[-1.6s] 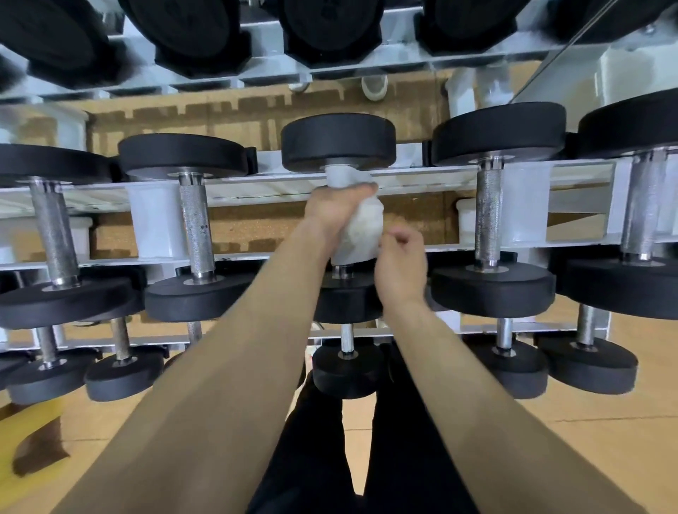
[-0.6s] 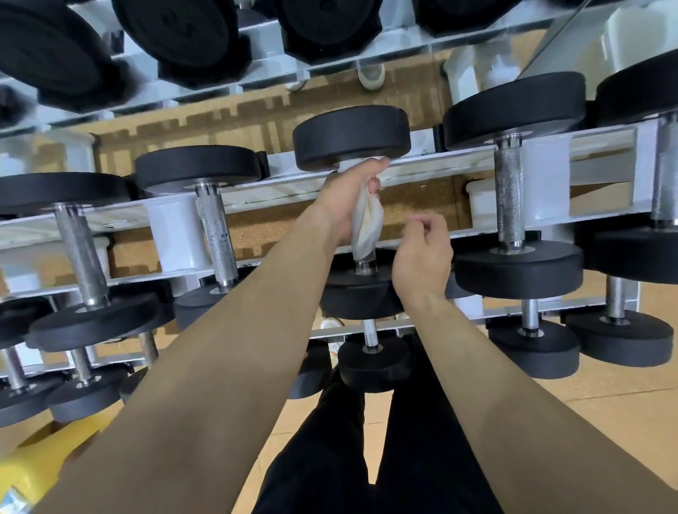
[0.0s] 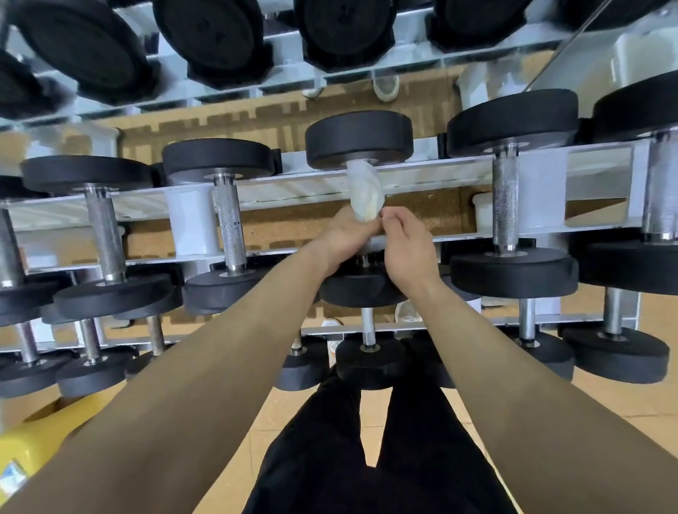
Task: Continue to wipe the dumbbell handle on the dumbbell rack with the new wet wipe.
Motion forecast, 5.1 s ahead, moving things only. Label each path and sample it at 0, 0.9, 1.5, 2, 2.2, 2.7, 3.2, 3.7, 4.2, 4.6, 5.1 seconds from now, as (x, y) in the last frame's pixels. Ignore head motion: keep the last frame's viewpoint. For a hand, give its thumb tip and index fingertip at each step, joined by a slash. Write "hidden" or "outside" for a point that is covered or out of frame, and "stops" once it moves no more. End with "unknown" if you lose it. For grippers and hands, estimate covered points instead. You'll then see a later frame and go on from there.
white wet wipe: (366, 195) (365, 216) (369, 214) (356, 219) (369, 229) (361, 221) (365, 209) (366, 210) (357, 202) (352, 209) (360, 217)
left hand: (393, 220)/(388, 223) (346, 211)/(349, 225) (356, 202)/(362, 202) (315, 221)/(312, 224) (334, 197)/(337, 203) (336, 199)/(332, 207) (337, 176)/(335, 186) (347, 193)/(345, 203) (331, 182)/(341, 201) (321, 182)/(327, 195) (313, 197)/(321, 200)
right hand: (391, 214)/(376, 214) (374, 204)/(369, 217) (386, 198)/(391, 213) (379, 196)/(384, 210) (394, 218)/(401, 234) (381, 203)/(390, 214) (394, 185)/(395, 195) (392, 219)/(406, 227) (420, 188)/(429, 168) (334, 181)/(344, 185) (334, 215)/(333, 215)

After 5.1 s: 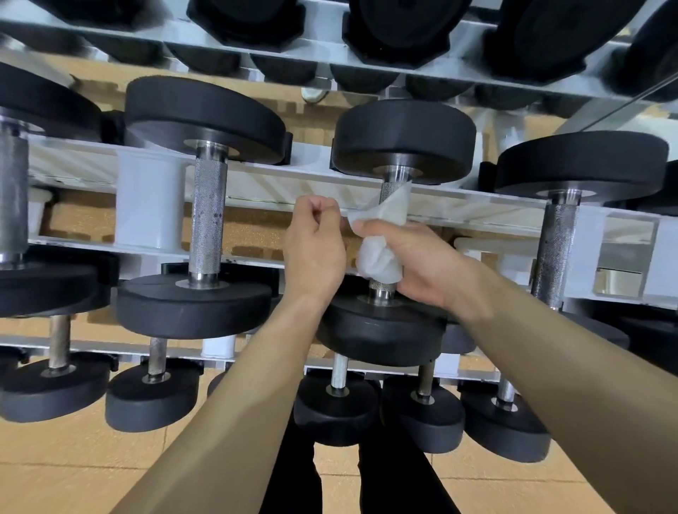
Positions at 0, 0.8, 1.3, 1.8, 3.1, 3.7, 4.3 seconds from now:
white wet wipe: (381, 240) (388, 245) (375, 259) (396, 234) (399, 244) (387, 244) (390, 239)
left hand: (330, 202)/(339, 208) (373, 209)/(383, 228) (371, 237)/(361, 239) (355, 179)/(358, 193) (430, 220)/(416, 224) (428, 197)/(419, 213) (427, 237)/(405, 247)
right hand: (351, 231)/(345, 230) (356, 273)/(349, 263) (382, 255)/(392, 237) (432, 219)/(456, 253) (461, 243)/(456, 234) (463, 252)/(452, 242) (458, 244)/(442, 241)

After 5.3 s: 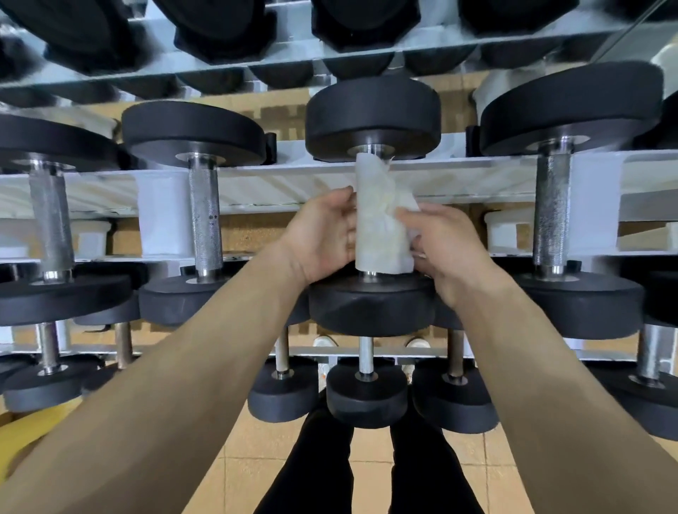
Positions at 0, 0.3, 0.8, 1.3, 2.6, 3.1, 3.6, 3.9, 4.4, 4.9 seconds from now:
white wet wipe: (381, 217) (383, 217) (377, 226) (383, 211) (353, 213) (360, 218) (364, 222) (356, 213) (358, 226) (383, 234)
left hand: (356, 192)/(376, 204) (363, 192)/(397, 199) (349, 193)/(364, 185) (315, 172)/(334, 202) (302, 223)/(311, 217) (303, 223)/(312, 217) (303, 224)/(314, 218) (305, 218)/(318, 218) (305, 220)/(319, 222) (365, 227)/(356, 232)
right hand: (396, 214)/(384, 214) (393, 205)/(384, 201) (398, 205)/(378, 199) (417, 202)/(418, 185) (325, 190)/(331, 197) (333, 203)/(336, 210) (349, 230)/(355, 233) (336, 206)/(343, 210) (335, 238)/(341, 239) (370, 244)/(388, 218)

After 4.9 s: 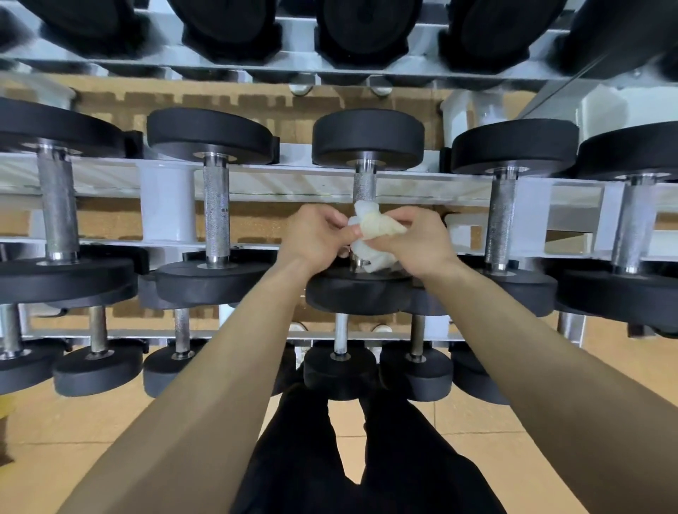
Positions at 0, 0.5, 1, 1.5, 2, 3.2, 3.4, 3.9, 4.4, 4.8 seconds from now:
white wet wipe: (374, 233) (373, 241) (363, 227) (491, 246) (571, 249) (513, 217) (504, 216) (481, 204) (495, 216) (496, 198)
left hand: (358, 226)/(350, 230) (340, 206)/(335, 207) (328, 195)/(322, 194) (437, 214)/(435, 227) (527, 192)/(525, 177) (465, 178)/(446, 182) (461, 175)/(443, 171) (481, 223)/(483, 222) (484, 217)/(483, 220) (493, 212)/(478, 203)
right hand: (363, 241)/(377, 220) (377, 240)/(377, 236) (379, 218)/(383, 216) (500, 248)/(491, 218) (568, 268)/(555, 246) (556, 186)/(547, 206) (565, 194)/(567, 189) (476, 188)/(473, 198) (475, 194)/(469, 203) (491, 182)/(477, 196)

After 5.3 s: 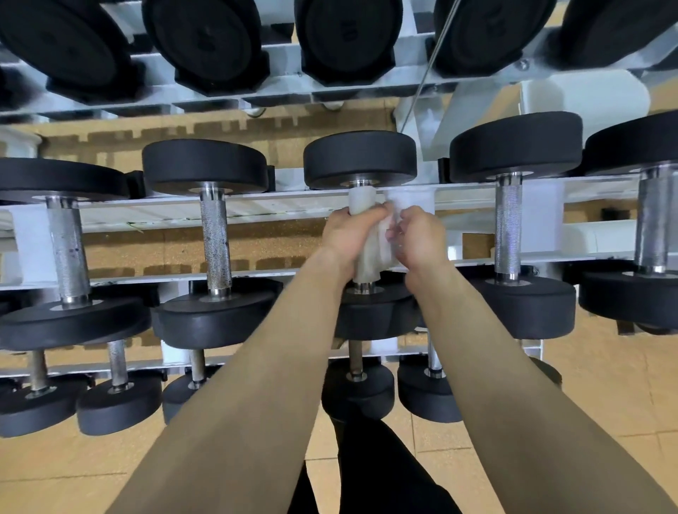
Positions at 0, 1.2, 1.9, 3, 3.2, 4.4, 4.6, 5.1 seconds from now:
white wet wipe: (371, 235) (364, 247) (363, 230) (362, 237) (364, 245) (371, 236) (371, 235) (358, 240)
left hand: (393, 208)/(385, 220) (388, 202)/(375, 208) (392, 236)/(377, 240) (399, 225)/(370, 235) (395, 203)/(375, 214) (379, 188)/(374, 201) (386, 217)/(378, 221) (396, 237)/(366, 248)
right hand: (404, 220)/(393, 225) (410, 244)/(394, 246) (410, 244)/(393, 250) (415, 248)/(394, 251) (417, 251)/(396, 253) (418, 252)/(396, 255) (422, 252)/(399, 257) (409, 248)/(388, 257)

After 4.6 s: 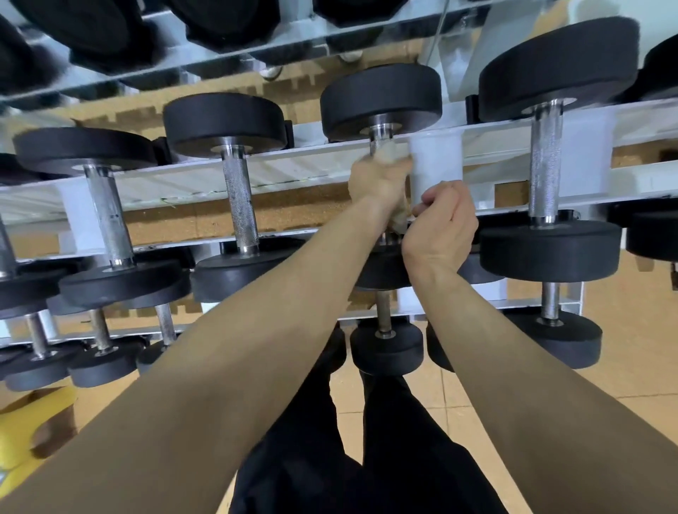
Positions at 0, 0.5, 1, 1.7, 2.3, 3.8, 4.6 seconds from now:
white wet wipe: (394, 185) (380, 190) (401, 209) (388, 182) (379, 210) (385, 178) (382, 178)
left hand: (409, 166)/(401, 170) (420, 184)/(388, 197) (401, 134)/(393, 145) (373, 186)/(366, 206) (356, 190)/(342, 194) (367, 160)/(370, 166) (361, 159)/(369, 190)
right hand: (447, 196)/(423, 204) (433, 192)/(411, 205) (442, 199)/(420, 209) (420, 198)/(422, 165) (404, 178)/(392, 173) (405, 170)/(390, 175) (385, 126)/(367, 165)

